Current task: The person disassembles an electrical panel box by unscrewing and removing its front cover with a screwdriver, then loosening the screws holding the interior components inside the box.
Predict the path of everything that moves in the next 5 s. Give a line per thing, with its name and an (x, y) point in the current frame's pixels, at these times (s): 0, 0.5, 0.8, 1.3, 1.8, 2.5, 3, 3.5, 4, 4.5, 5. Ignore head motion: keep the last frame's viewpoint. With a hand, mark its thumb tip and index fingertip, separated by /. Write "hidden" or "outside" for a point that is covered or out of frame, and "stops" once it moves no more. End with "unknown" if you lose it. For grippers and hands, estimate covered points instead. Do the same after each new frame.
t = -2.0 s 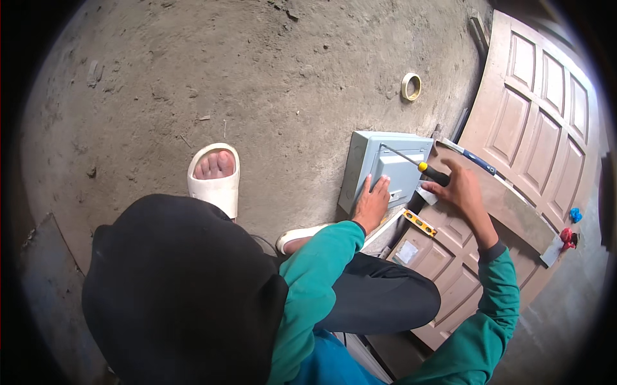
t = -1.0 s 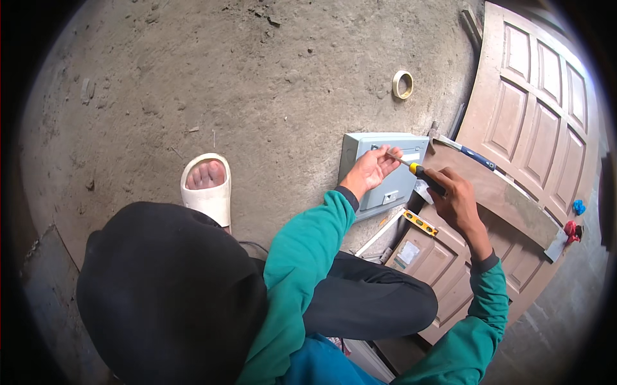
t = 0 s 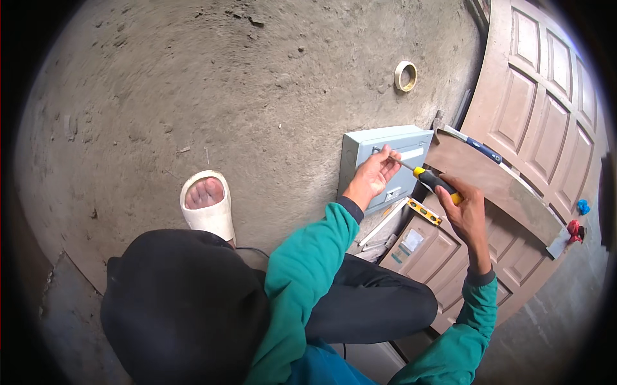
yellow and black screwdriver: (420, 173) (431, 183) (462, 233) hidden hidden (388, 262) (386, 285) stops
grey metal panel cover: (391, 171) (391, 171) (391, 171) (391, 171) (391, 171) (391, 171) (391, 171) (391, 171) (390, 170) (427, 233) (458, 280)
left hand: (388, 148)/(389, 150) (379, 140)/(381, 145) (370, 135)/(380, 127) (354, 129)/(367, 132) (355, 130)/(359, 129) (400, 204)/(391, 195) (372, 241)/(361, 242) (392, 137)/(396, 121) (396, 111)/(382, 102) (430, 178)/(428, 157) (421, 278)/(432, 246)
right hand: (439, 189)/(443, 179) (432, 183)/(435, 174) (422, 171)/(440, 161) (422, 177)/(443, 163) (408, 176)/(418, 168) (351, 247)/(357, 241) (364, 250)/(372, 246) (380, 230)/(380, 232) (371, 188)/(367, 182) (408, 250)/(410, 242) (431, 273)/(431, 273)

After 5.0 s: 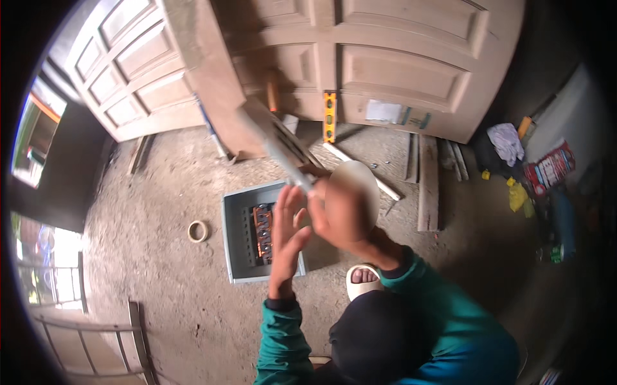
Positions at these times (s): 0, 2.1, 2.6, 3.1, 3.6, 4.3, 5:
grey metal panel cover: (281, 146) (300, 206) (314, 202) (330, 192) (316, 193) (284, 230) (297, 233)
left hand: (314, 232)/(291, 186) (285, 238)/(314, 214) (276, 239)/(297, 215) (292, 222)/(302, 214) (277, 231)/(291, 215) (236, 266)/(241, 256) (253, 262)/(259, 254)
right hand: (318, 191)/(320, 190) (371, 255)/(348, 244) (387, 188)/(378, 179) (395, 194)/(388, 191) (382, 221)/(375, 206) (411, 175)/(409, 172) (393, 159)/(392, 159)

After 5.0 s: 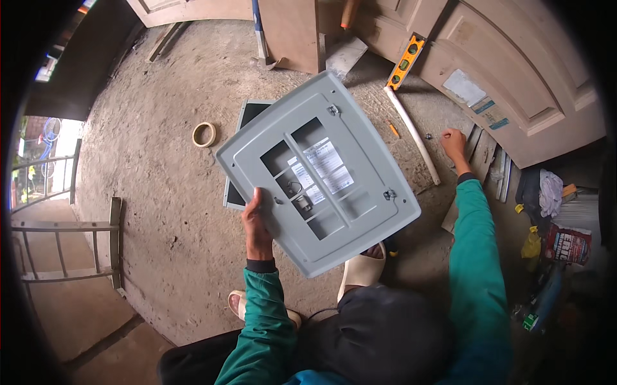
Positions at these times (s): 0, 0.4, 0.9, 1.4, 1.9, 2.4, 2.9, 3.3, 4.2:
grey metal panel cover: (316, 174) (323, 172) (316, 176) (315, 175) (310, 176) (311, 174) (399, 176) (492, 199) (485, 206)
left hand: (253, 191)/(263, 183) (255, 191)/(266, 183) (254, 192)/(264, 183) (252, 190)/(263, 184) (244, 192)/(253, 182) (246, 187)/(253, 177) (336, 176)/(348, 175) (444, 211)/(446, 209) (453, 222)/(448, 228)
right hand: (444, 135)/(443, 134) (448, 128)/(448, 125) (434, 121)/(436, 118) (437, 124)/(436, 121) (423, 137)/(425, 134) (431, 139)/(431, 139) (494, 204)/(484, 213) (489, 241)/(485, 238) (499, 229)/(497, 234)

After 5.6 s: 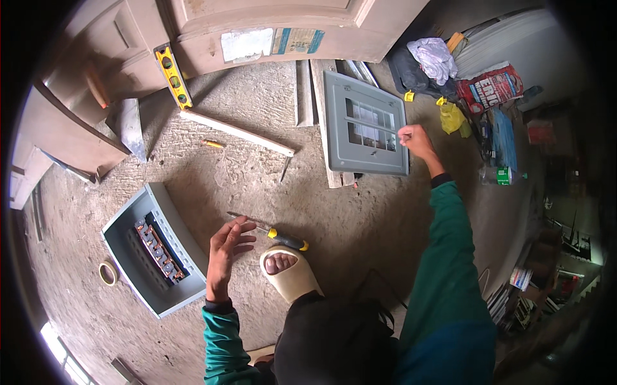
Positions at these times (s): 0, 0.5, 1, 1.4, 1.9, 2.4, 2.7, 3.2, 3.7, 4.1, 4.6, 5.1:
yellow and black screwdriver: (273, 233) (273, 233) (264, 237) (246, 236) (178, 247) (173, 241) (189, 247) (180, 260) (143, 281) (155, 263) (147, 260) (135, 277)
grey electrical panel box: (157, 250) (157, 250) (157, 250) (157, 250) (157, 251) (166, 251) (191, 264) (193, 269) (187, 272) stops
left hand: (234, 226)/(243, 220) outside unknown
right hand: (398, 138)/(395, 136) (311, 222)/(312, 213) (285, 230)/(284, 217) (287, 220)/(281, 206) (217, 237)/(221, 224) (198, 233)/(197, 224) (217, 232)/(215, 224) (210, 232)/(200, 219) (167, 251)/(158, 243) (173, 252)/(161, 246) (143, 249)/(149, 237) (154, 249)/(157, 244)

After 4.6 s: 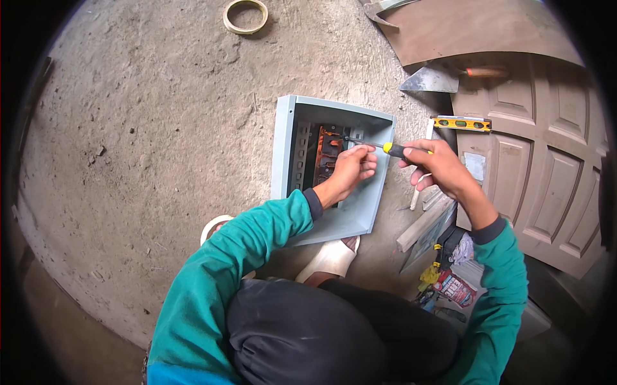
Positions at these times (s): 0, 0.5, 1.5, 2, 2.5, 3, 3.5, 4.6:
left hand: (369, 150)/(376, 153) (327, 279)/(336, 272) (316, 238)/(319, 233) (317, 237)/(320, 232) (317, 236)/(319, 232) (312, 235)/(318, 229) stops
right hand: (409, 151)/(406, 150) (399, 158)/(405, 163) (402, 164)/(406, 166) (406, 168)/(407, 169) (405, 153)/(402, 133) (402, 156)/(403, 150) (402, 161)/(404, 162) (401, 166)/(403, 168)

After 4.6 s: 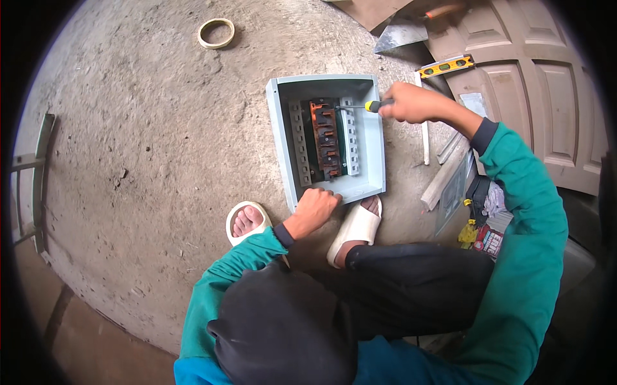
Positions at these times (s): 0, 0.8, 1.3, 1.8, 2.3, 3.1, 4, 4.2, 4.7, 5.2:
left hand: (327, 205)/(332, 199) (325, 204)/(329, 199) (323, 204)/(329, 199) (331, 207)/(334, 194) (331, 114)/(336, 95) (336, 115)/(336, 97) (336, 109)/(335, 104) (335, 109)/(333, 106) stops
right hand: (384, 113)/(388, 116) (382, 116)/(380, 103) (382, 110)/(383, 112) (382, 115)/(377, 95) (388, 116)/(385, 100) (384, 100)/(385, 108) (384, 112)/(381, 99) (386, 116)/(381, 102) (388, 120)/(381, 108) (381, 108)/(383, 98)

